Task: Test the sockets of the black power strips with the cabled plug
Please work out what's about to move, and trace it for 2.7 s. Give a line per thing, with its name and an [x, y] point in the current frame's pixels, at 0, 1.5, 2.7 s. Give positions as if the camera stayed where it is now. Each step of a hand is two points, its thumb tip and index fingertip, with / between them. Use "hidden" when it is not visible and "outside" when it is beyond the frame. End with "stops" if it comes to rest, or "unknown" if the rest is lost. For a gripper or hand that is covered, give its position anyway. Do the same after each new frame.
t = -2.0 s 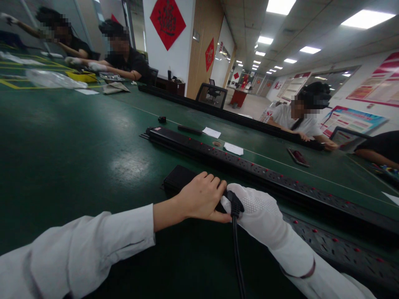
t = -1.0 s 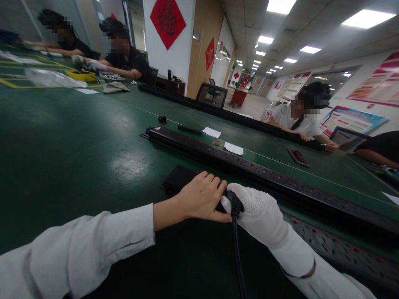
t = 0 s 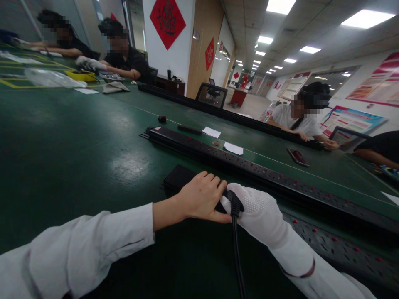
long black power strip: [292, 230] [292, 231] [300, 233]

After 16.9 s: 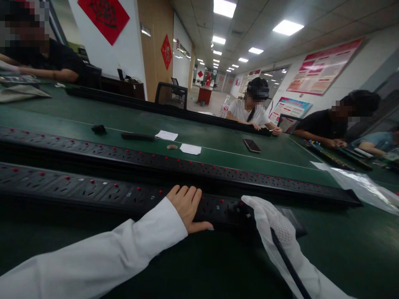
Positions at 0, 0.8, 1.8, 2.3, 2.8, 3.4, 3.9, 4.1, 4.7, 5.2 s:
black plug with cable: [248, 213] [253, 222] [258, 224] stops
long black power strip with white label: [128, 196] [127, 203] [128, 202] [127, 205] [120, 204] stops
left hand: [212, 225]/[198, 191] [218, 238]/[214, 202] [216, 236]/[220, 211] stops
right hand: [256, 212]/[246, 199] [261, 233]/[256, 212] [261, 237]/[263, 214] [262, 242]/[265, 215] stops

